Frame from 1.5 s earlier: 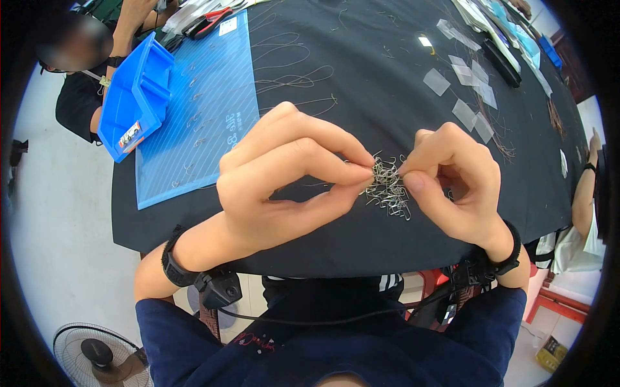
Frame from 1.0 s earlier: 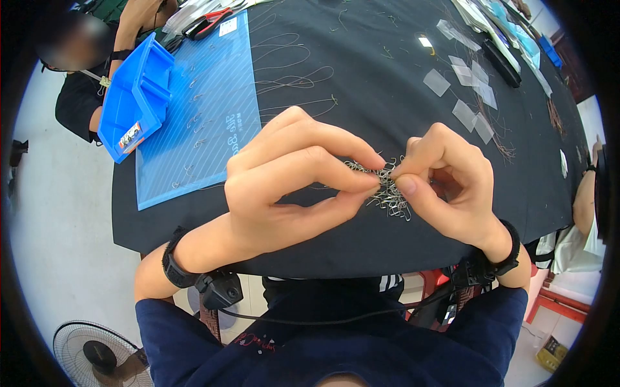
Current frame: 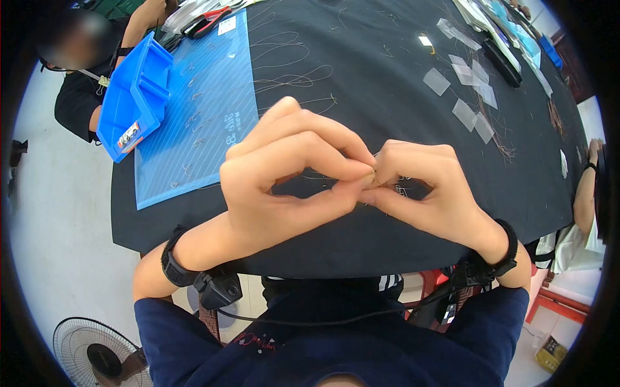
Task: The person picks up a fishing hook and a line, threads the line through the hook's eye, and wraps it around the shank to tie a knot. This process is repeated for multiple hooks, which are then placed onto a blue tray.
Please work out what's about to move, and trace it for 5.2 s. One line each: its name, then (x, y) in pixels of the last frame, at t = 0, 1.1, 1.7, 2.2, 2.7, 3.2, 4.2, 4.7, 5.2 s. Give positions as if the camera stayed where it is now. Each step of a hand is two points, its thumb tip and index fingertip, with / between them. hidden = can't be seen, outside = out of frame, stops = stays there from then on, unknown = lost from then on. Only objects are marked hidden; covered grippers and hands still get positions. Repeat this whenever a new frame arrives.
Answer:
silver fishing hook: (374, 174) (370, 164) (367, 155) (382, 186) (378, 178) (370, 162) (382, 186) (379, 178) (397, 223)
thin brown fishing line: (368, 185) (364, 182) (369, 183) (394, 176) (373, 187) (370, 185) (381, 193) (379, 205) (391, 197)
left hand: (347, 176)/(355, 172) (341, 171)/(348, 166) (346, 161)/(341, 160) (355, 188)/(364, 187) (355, 186)/(357, 182) (343, 165)/(352, 162) (357, 190)/(360, 186) (352, 182)/(361, 175) (374, 221)/(381, 215)
right hand: (368, 195)/(372, 189) (368, 197)/(374, 189) (379, 214)/(382, 203) (422, 158)/(415, 153) (373, 196)/(376, 188) (381, 209)/(381, 203) (379, 192)/(386, 186) (382, 231)/(388, 226) (389, 172)/(390, 166)

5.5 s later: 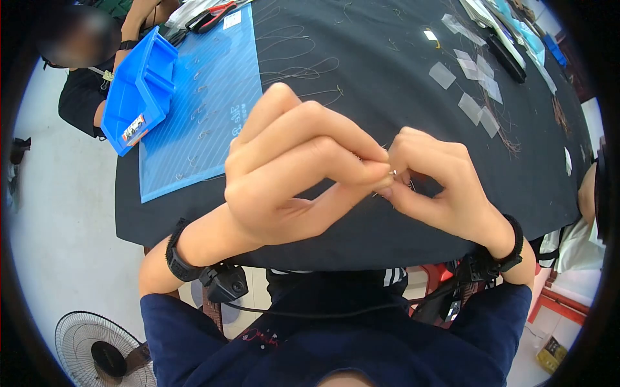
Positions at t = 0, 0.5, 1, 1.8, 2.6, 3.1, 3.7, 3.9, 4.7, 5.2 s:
silver fishing hook: (392, 173) (388, 168) (398, 200) (383, 159) (393, 184) (382, 164) (401, 206) (396, 183) (381, 150) (401, 202)
thin brown fishing line: (387, 184) (387, 194) (400, 177) (383, 183) (393, 180) (384, 193) (395, 180) (394, 176) (381, 173) (388, 176)
left hand: (370, 179)/(370, 167) (359, 169)/(368, 159) (376, 200)/(382, 189) (356, 165)/(366, 146) (374, 195)/(372, 175) (361, 175)/(364, 154) (379, 210)/(386, 195) (372, 190)/(377, 172) (356, 155)/(360, 137) (380, 214)/(386, 187)
right hand: (386, 187)/(393, 182) (396, 212)/(396, 211) (412, 156)/(413, 153) (393, 206)/(395, 204) (379, 184)/(380, 182) (390, 218)/(393, 216) (398, 167)/(400, 160) (383, 178)/(384, 176) (390, 184)/(389, 184) (382, 171)/(378, 160)

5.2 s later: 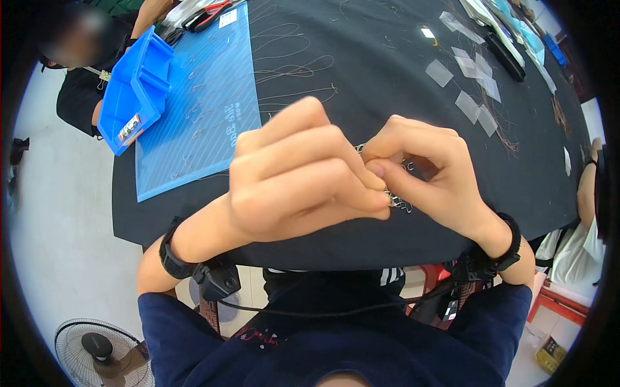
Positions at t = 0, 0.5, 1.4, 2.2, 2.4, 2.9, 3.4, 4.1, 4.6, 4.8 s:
silver fishing hook: (389, 204) (368, 155) (387, 173) (389, 179) (400, 215) (372, 147) (379, 163) (395, 209) (335, 112) (274, 49)
thin brown fishing line: (377, 178) (369, 181) (382, 166) (394, 172) (394, 186) (371, 174) (371, 190) (384, 182) (341, 136) (325, 99)
left hand: (368, 215)/(374, 189) (347, 170)/(346, 141) (362, 181)/(358, 158) (366, 182)/(367, 167) (377, 210)/(381, 195) (346, 160)/(345, 136) (346, 159)/(351, 147) (370, 214)/(369, 194) (311, 96)/(320, 102) (252, 43)/(276, 45)
right hand: (371, 172)/(367, 161) (376, 202)/(373, 211) (367, 167)/(362, 174) (401, 161)/(401, 159) (400, 159)/(396, 158) (377, 194)/(377, 188) (381, 207)/(379, 202) (391, 163)/(385, 152) (375, 178)/(372, 171) (378, 145)/(369, 140)

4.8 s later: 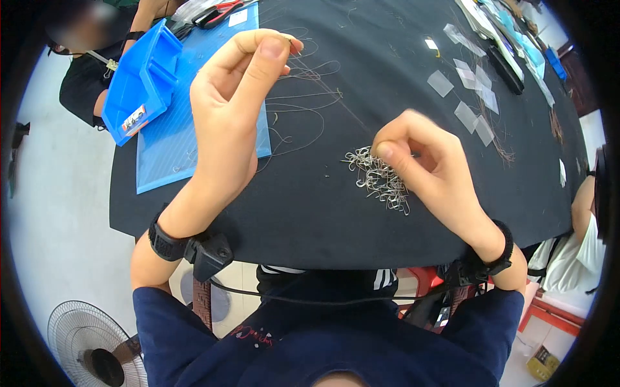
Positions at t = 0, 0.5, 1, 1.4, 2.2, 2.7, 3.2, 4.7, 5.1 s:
silver fishing hook: (294, 48) (320, 67) (375, 229) (376, 152) (374, 149) (256, 26) (207, 16) (388, 213) (387, 193)
thin brown fishing line: (337, 100) (343, 111) (399, 140) (372, 118) (371, 107) (361, 31) (360, 8) (387, 186) (382, 172)
left hand: (275, 41)/(295, 46) (300, 62)/(313, 64) (376, 226)/(366, 219) (354, 147)/(357, 142) (353, 144)/(360, 138) (249, 29)/(247, 25) (199, 21)/(198, 20) (374, 219)/(382, 147) (380, 199)/(380, 130)
right hand: (383, 147)/(374, 142) (386, 154)/(369, 147) (410, 112)/(403, 87) (388, 152)/(371, 153) (383, 158)/(387, 148) (466, 67)/(464, 61) (494, 59)/(495, 58) (390, 203)/(389, 191) (391, 183)/(390, 173)

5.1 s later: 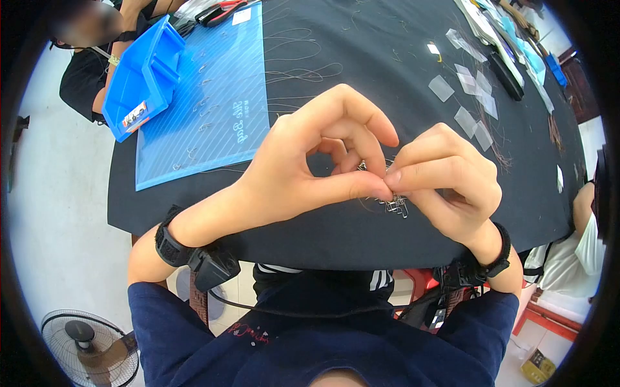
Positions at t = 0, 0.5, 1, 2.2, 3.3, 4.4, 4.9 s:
silver fishing hook: (390, 193) (385, 152) (381, 147) (381, 148) (287, 43) (207, 10) hidden
thin brown fishing line: (386, 172) (381, 140) (377, 137) (381, 140) (359, 54) (234, 30) (256, 42)
left hand: (384, 199)/(386, 131) (370, 148)/(362, 135) (367, 142)/(357, 138) (370, 151)/(364, 144) (282, 48)/(269, 52) (204, 13)/(201, 22) (209, 53)/(201, 55)
right hand: (394, 184)/(394, 173) (397, 157)/(385, 142) (389, 157)/(379, 134) (393, 148)/(386, 133) (447, 101)/(432, 111) (247, 45)/(247, 56) (292, 12)/(299, 29)

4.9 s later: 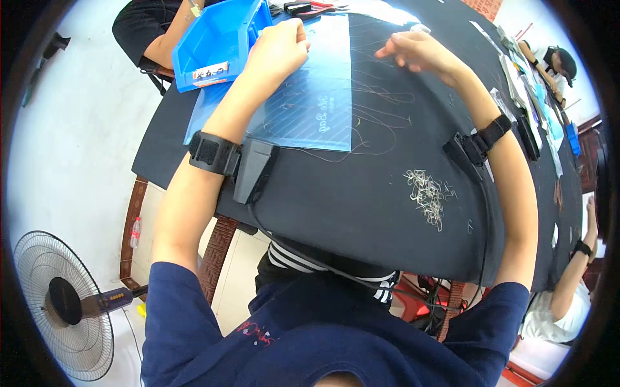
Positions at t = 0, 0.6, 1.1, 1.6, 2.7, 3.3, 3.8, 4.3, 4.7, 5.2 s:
thin brown fishing line: hidden hidden hidden hidden hidden hidden (505, 165) (500, 175) (516, 148) (541, 140)
left hand: (305, 42)/(297, 41) (300, 51)/(291, 47) (299, 58)/(289, 55) (299, 56)/(292, 49) (282, 45)/(293, 42) (432, 149)/(429, 154) (422, 194)/(422, 199) stops
right hand: (390, 38)/(388, 54) (391, 40)/(389, 46) (395, 55)/(395, 54) (395, 57)/(394, 55) (452, 35)/(445, 34) (521, 110)/(510, 104) (507, 143)/(508, 140) (493, 151)/(499, 148) (538, 113)/(533, 112) (570, 127)/(570, 118)

